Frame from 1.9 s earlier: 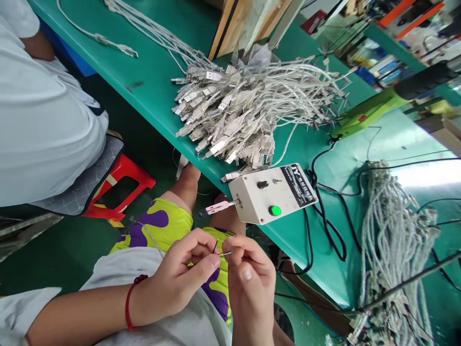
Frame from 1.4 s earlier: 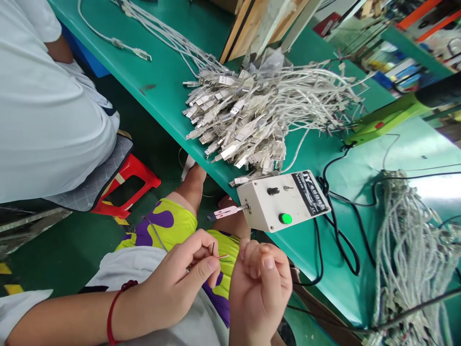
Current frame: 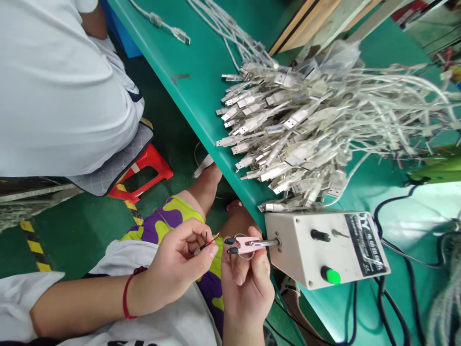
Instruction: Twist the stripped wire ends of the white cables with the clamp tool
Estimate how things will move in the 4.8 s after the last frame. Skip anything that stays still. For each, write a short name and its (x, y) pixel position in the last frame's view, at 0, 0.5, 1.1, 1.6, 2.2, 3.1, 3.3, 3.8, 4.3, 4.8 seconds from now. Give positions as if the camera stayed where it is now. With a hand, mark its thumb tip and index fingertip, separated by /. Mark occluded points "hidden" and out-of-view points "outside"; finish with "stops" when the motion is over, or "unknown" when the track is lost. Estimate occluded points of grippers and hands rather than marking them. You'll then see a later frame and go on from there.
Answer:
white USB cable with stripped wires: (202, 247) (204, 248) (204, 242) (208, 270) (209, 275) (199, 248) (201, 249) (209, 245) (203, 240) (203, 280)
left hand: (220, 245)/(209, 246) (225, 247)/(212, 247) (212, 241)/(201, 243) (216, 274)/(208, 272) (220, 282)/(216, 279) (215, 245)/(207, 247) (216, 247)/(209, 251) (216, 244)/(212, 246) (204, 243)/(199, 245) (208, 282)/(210, 284)
right hand: (260, 243)/(247, 228) (260, 246)/(244, 227) (236, 262)/(225, 249) (221, 271)/(216, 268) (224, 264)/(217, 266) (267, 248)/(245, 227) (262, 245)/(248, 230) (257, 246)/(236, 227) (240, 263)/(225, 253) (221, 274)/(212, 272)

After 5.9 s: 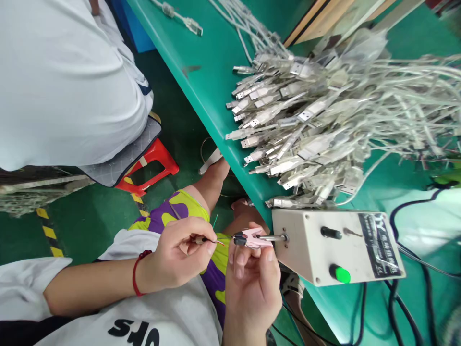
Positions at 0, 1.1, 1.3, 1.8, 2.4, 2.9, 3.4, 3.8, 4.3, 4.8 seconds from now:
white USB cable with stripped wires: (201, 239) (203, 239) (201, 254) (205, 274) (199, 242) (208, 238) (209, 237) (205, 241) (205, 263) (207, 261)
left hand: (213, 239)/(216, 243) (212, 240)/(211, 242) (212, 256)/(211, 258) (215, 276)/(219, 281) (213, 247)/(211, 248) (220, 240)/(218, 245) (223, 240)/(219, 245) (217, 244)/(214, 245) (217, 270)/(214, 273) (214, 265)/(215, 268)
right hand: (267, 243)/(252, 227) (233, 252)/(218, 247) (230, 263)/(221, 254) (230, 262)/(222, 263) (274, 241)/(251, 220) (272, 238)/(253, 227) (274, 248)/(246, 231) (242, 251)/(227, 248) (223, 258)/(217, 255) (234, 255)/(224, 241)

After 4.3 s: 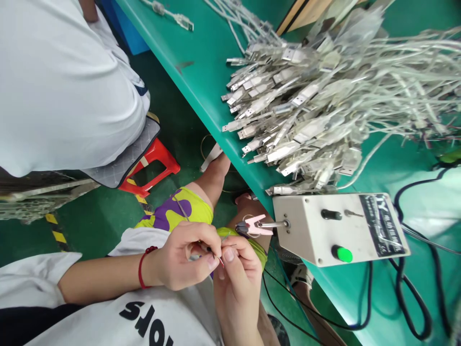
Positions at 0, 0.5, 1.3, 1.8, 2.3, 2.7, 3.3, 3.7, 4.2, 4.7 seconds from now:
white USB cable with stripped wires: (210, 252) (211, 250) (208, 225) (218, 231) (203, 232) (213, 254) (207, 238) (209, 229) stops
left hand: (222, 258)/(219, 261) (219, 255)/(219, 256) (220, 226)/(224, 229) (226, 231)/(224, 234) (219, 235)/(212, 238) (214, 254)/(216, 262) (220, 240)/(214, 242) (227, 234)/(218, 237) (227, 235)/(223, 234) (222, 234)/(221, 234)
right hand: (226, 247)/(221, 245) (237, 243)/(227, 231) (267, 228)/(257, 215) (264, 239)/(254, 213) (241, 244)/(232, 237) (227, 247)/(220, 245) (277, 230)/(247, 214) (275, 226)/(246, 214) (277, 231)/(245, 214) (240, 241)/(223, 259)

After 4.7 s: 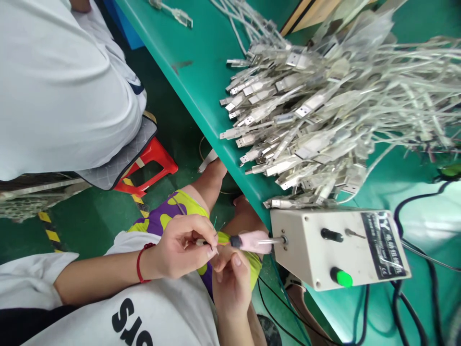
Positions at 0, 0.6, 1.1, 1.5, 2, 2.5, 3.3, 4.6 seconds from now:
white USB cable with stripped wires: (202, 243) (200, 266) (197, 250) (200, 238) (202, 243) (203, 244) (195, 272) (206, 239)
left hand: (215, 247)/(214, 249) (210, 275)/(209, 280) (212, 257)/(208, 257) (216, 241)/(212, 242) (219, 245)/(218, 246) (219, 246)/(214, 246) (207, 276)/(206, 282) (222, 246)/(217, 246)
right hand: (235, 253)/(216, 271) (220, 263)/(214, 259) (269, 250)/(244, 226) (278, 245)/(246, 222) (270, 243)/(248, 228) (253, 248)/(234, 237) (218, 271)/(213, 267) (276, 246)/(251, 236)

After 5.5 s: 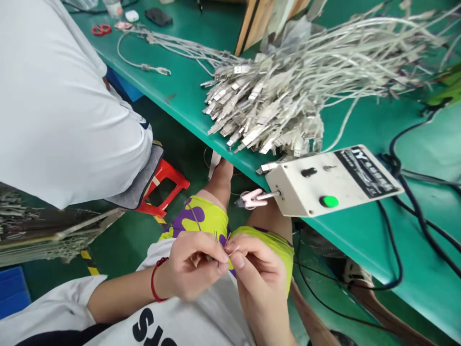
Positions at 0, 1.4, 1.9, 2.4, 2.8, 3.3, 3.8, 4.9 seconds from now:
white USB cable with stripped wires: (218, 252) (230, 244) hidden (326, 73) hidden hidden hidden hidden
left hand: (230, 268)/(225, 264) (235, 256)/(231, 262) unknown
right hand: (231, 250)/(227, 252) (203, 272)/(204, 271) unknown

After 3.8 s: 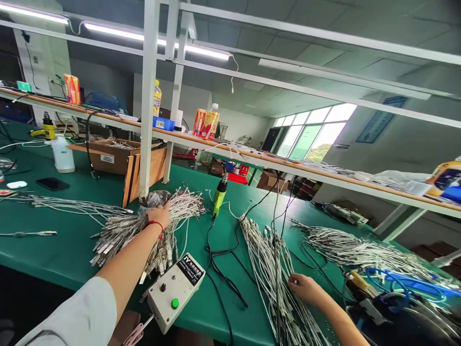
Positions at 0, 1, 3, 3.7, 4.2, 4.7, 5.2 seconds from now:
white USB cable with stripped wires: hidden (331, 301) outside outside outside outside outside
left hand: (173, 219)/(167, 204) (187, 239)/(187, 232) outside outside outside outside outside
right hand: (283, 280)/(290, 285) (303, 266)/(309, 263) unknown

